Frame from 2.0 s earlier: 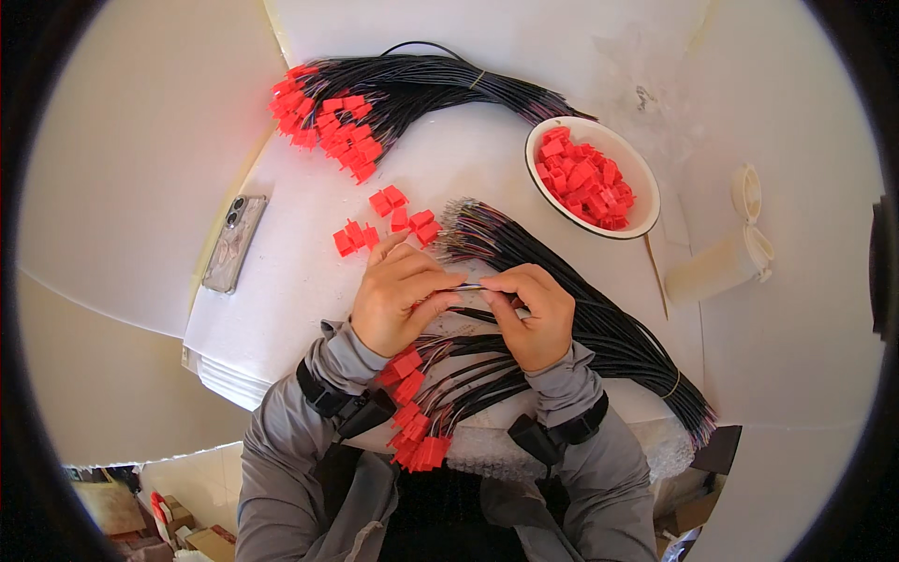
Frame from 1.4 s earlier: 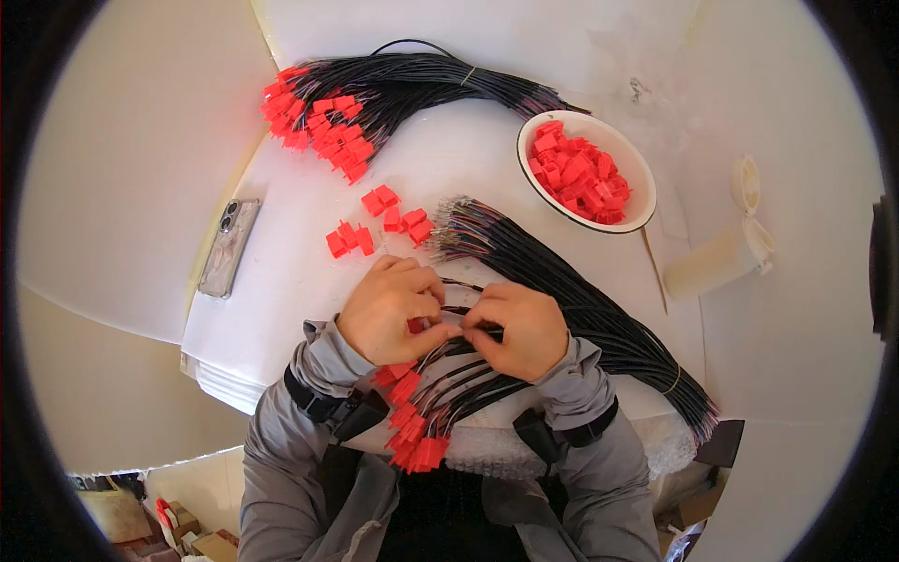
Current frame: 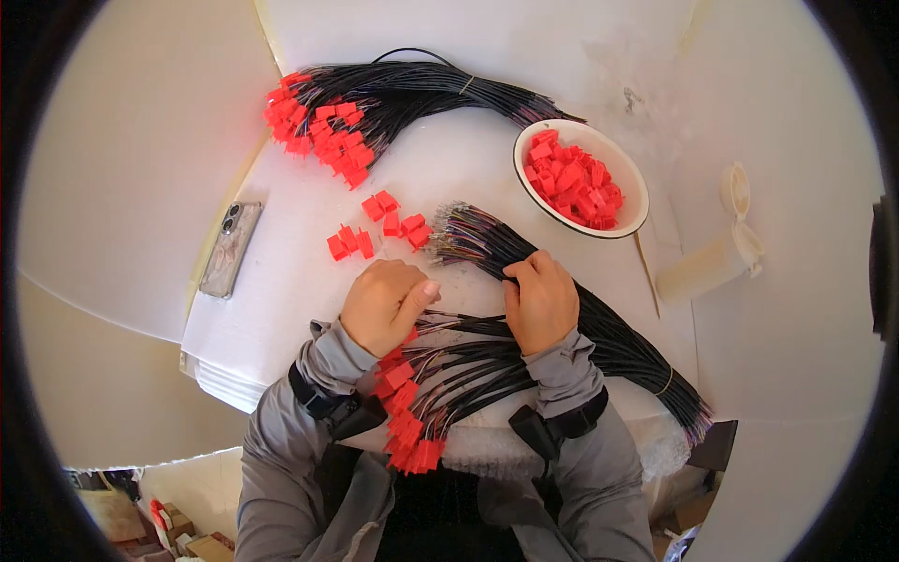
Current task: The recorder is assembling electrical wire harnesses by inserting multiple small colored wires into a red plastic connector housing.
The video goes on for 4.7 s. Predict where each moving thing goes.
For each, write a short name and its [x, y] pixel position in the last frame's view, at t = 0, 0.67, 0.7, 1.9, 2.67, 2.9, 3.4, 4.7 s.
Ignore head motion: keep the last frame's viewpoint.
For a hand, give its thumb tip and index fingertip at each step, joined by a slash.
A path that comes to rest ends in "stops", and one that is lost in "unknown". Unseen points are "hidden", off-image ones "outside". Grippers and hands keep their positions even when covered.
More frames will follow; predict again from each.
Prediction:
black cable with colored wire ends: hidden [514, 279] [513, 278] [515, 271] [477, 285] [482, 286] [486, 284] [480, 293]
red plastic connector housing: [365, 244] [365, 244] [365, 244] hidden [420, 274] [419, 278] [421, 281] [421, 285]
left hand: [432, 288]/[427, 303] [367, 245]/[397, 279] [360, 246]/[391, 279] [407, 228]/[413, 210] [454, 275]/[450, 275] [454, 277]/[456, 276] [452, 283]/[459, 275] [449, 288]/[450, 282]
right hand: [512, 283]/[512, 272] [508, 276]/[520, 270] [508, 276]/[520, 270] [503, 271]/[513, 261] [468, 298]/[468, 283] [472, 293]/[468, 287] [480, 286]/[478, 281] [480, 285]/[474, 290]

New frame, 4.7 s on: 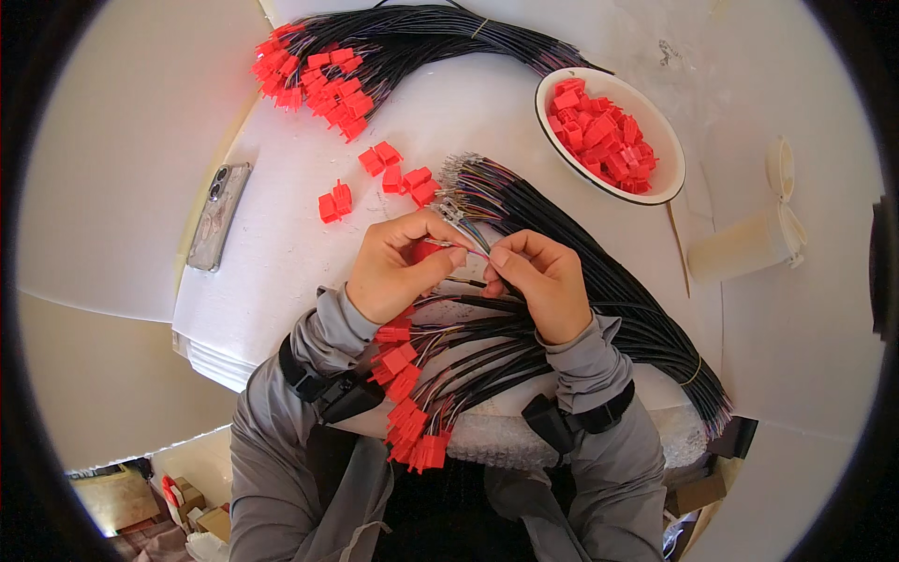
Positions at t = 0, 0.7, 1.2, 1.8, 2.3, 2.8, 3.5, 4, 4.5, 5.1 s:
black cable with colored wire ends: [496, 261] [490, 264] [490, 264] [489, 265] [486, 267] [486, 267] [487, 273] [492, 287] stops
left hand: [458, 255]/[460, 247] [458, 245]/[454, 240] [454, 251]/[458, 238] [452, 249]/[458, 241] [448, 250]/[455, 241] [450, 256]/[457, 246] [443, 267]/[460, 252] [451, 266]/[460, 253] [460, 263]/[458, 257] [455, 272]/[464, 259]
right hand: [495, 252]/[488, 257] [488, 259]/[484, 261] [488, 258]/[484, 261] [487, 260]/[483, 262] [484, 262]/[480, 264] [484, 263]/[480, 267] [482, 267]/[478, 271] [487, 264]/[476, 278] [480, 276]/[471, 284] [481, 272]/[472, 285]

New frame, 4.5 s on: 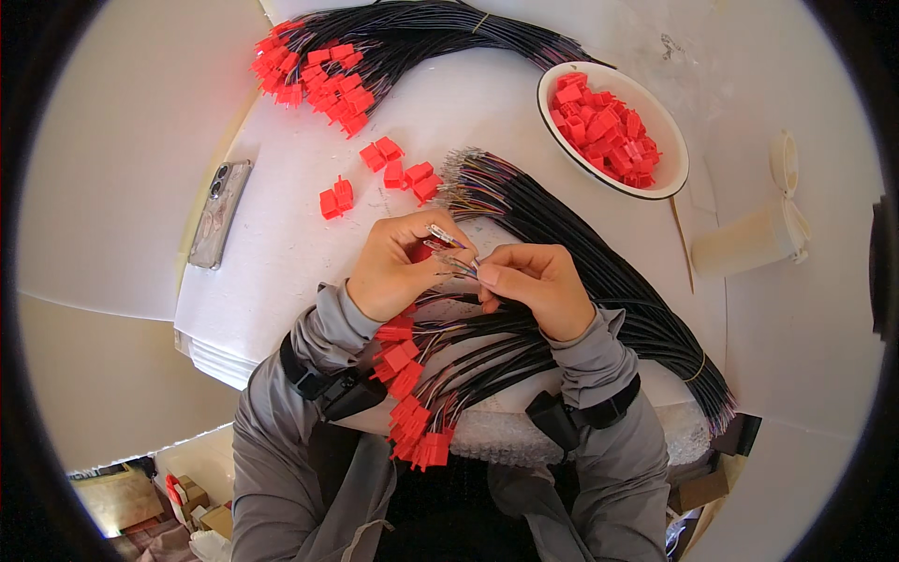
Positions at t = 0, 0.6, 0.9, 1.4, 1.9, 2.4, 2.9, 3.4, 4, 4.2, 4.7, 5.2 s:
left hand: [463, 258]/[460, 253] [458, 268]/[467, 254] [456, 261]/[462, 241] [449, 257]/[453, 244] [451, 257]/[451, 247] [453, 257]/[452, 245] [454, 256]/[456, 243] [454, 256]/[455, 241] [452, 261]/[453, 245] [453, 262]/[452, 249] [444, 259]/[450, 242] [453, 257]/[454, 249]
right hand: [483, 271]/[474, 279] [484, 268]/[475, 280] [494, 256]/[482, 272] [493, 257]/[484, 273] [496, 253]/[485, 269] stops

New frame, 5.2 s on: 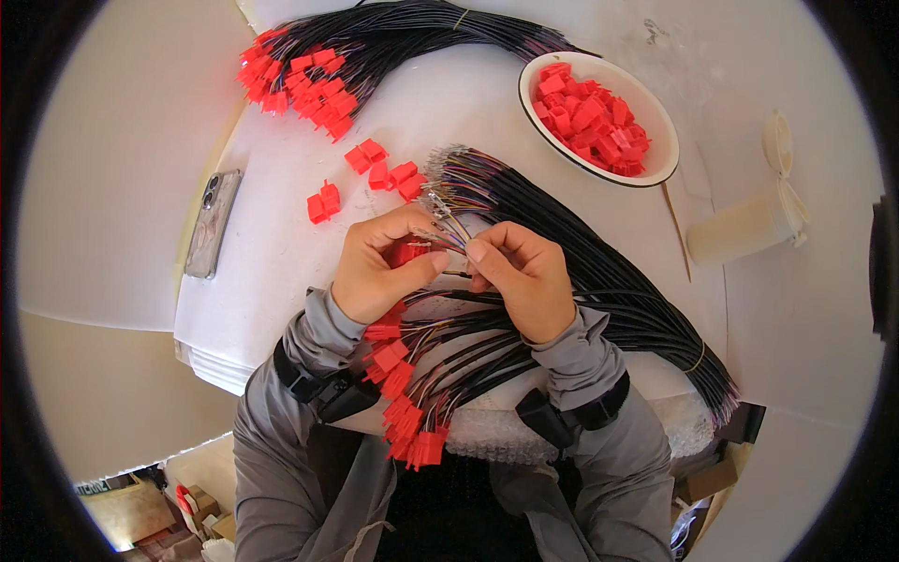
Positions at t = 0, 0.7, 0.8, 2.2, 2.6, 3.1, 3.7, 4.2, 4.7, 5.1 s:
black cable with colored wire ends: [486, 264] [506, 265] [506, 264] [501, 263] [501, 264] [522, 249] [524, 250] [511, 255] [507, 256] [517, 252]
left hand: [439, 255]/[439, 247] [446, 253]/[447, 247] [446, 254]/[448, 246] [445, 254]/[434, 243] [441, 248]/[432, 241] [436, 240]/[440, 222] [443, 250]/[432, 249] [444, 242]/[430, 250] [442, 237]/[431, 245] [441, 249]/[435, 243]
right hand: [472, 247]/[469, 257] [468, 267]/[480, 252] [468, 267]/[481, 251] [462, 256]/[471, 251] [458, 255]/[467, 245] [481, 233]/[481, 233] [484, 233]/[484, 233] [470, 243]/[473, 242] [466, 248]/[473, 249] [473, 239]/[477, 238]

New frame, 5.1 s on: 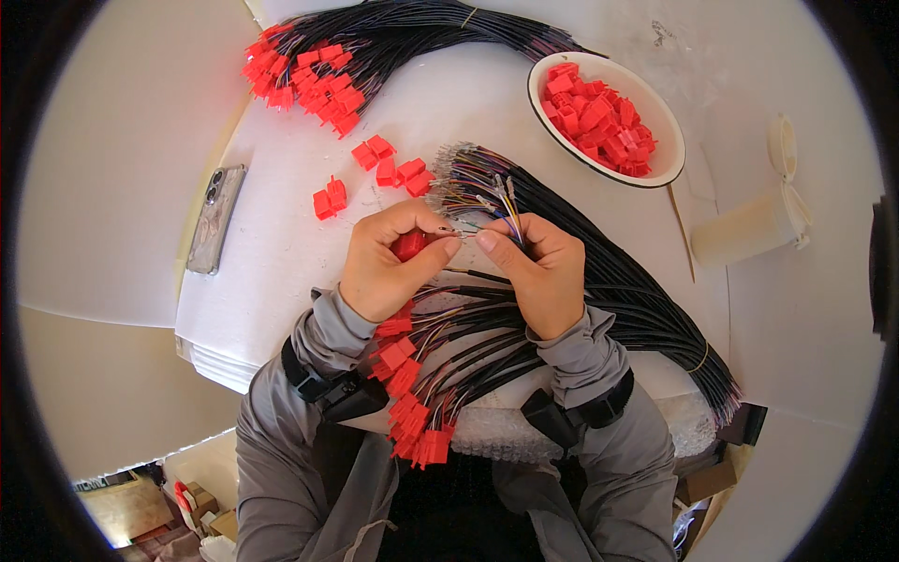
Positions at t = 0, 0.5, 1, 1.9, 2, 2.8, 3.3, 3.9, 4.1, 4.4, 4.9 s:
black cable with colored wire ends: [525, 250] [532, 247] [551, 243] [551, 248] [551, 248] [540, 252] stops
red plastic connector housing: [410, 244] [419, 225] [428, 205] [441, 221] [441, 221] [443, 222] [450, 228] stops
left hand: [450, 246]/[444, 240] [430, 223]/[434, 225] [425, 220]/[442, 167] [451, 243]/[452, 209] [451, 244]/[452, 210] [452, 242]/[450, 209] [454, 249]/[459, 221] stops
right hand: [482, 236]/[485, 236] [490, 231]/[490, 231] [512, 221]/[513, 221] [512, 222]/[517, 222] [511, 221]/[517, 222] [494, 233]/[503, 232] [490, 237]/[497, 234] [490, 242]/[498, 235] stops

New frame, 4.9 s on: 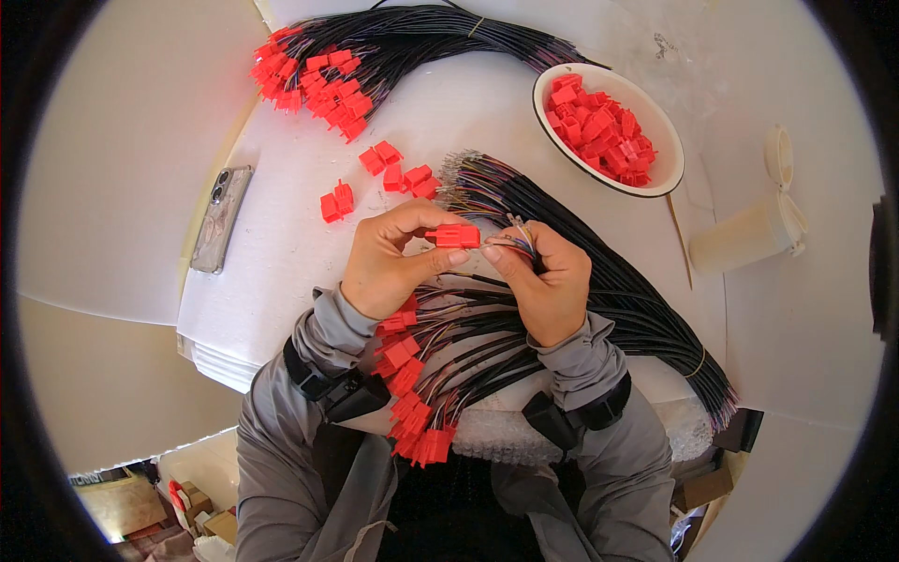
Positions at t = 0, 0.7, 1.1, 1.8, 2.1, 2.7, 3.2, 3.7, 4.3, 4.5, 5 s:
red plastic connector housing: [457, 236] [458, 244] [450, 247] [447, 256] [452, 259] [460, 252] [462, 242] [454, 233] [457, 237] stops
left hand: [462, 257]/[464, 230] [460, 264]/[465, 237] [468, 267]/[458, 224] [457, 269]/[454, 241] [457, 271]/[451, 243] [455, 255]/[452, 242] [461, 255]/[462, 233] [456, 246]/[456, 220] [460, 252]/[462, 222] [461, 254]/[463, 228] [458, 255]/[461, 234]
right hand: [491, 251]/[496, 242] [494, 262]/[496, 251] [493, 252]/[500, 249] [480, 261]/[492, 258] [480, 262]/[491, 258] [482, 258]/[490, 249] [505, 240]/[513, 241] [512, 236]/[519, 236] [502, 239]/[508, 237] [503, 240]/[508, 237] [493, 245]/[498, 238]

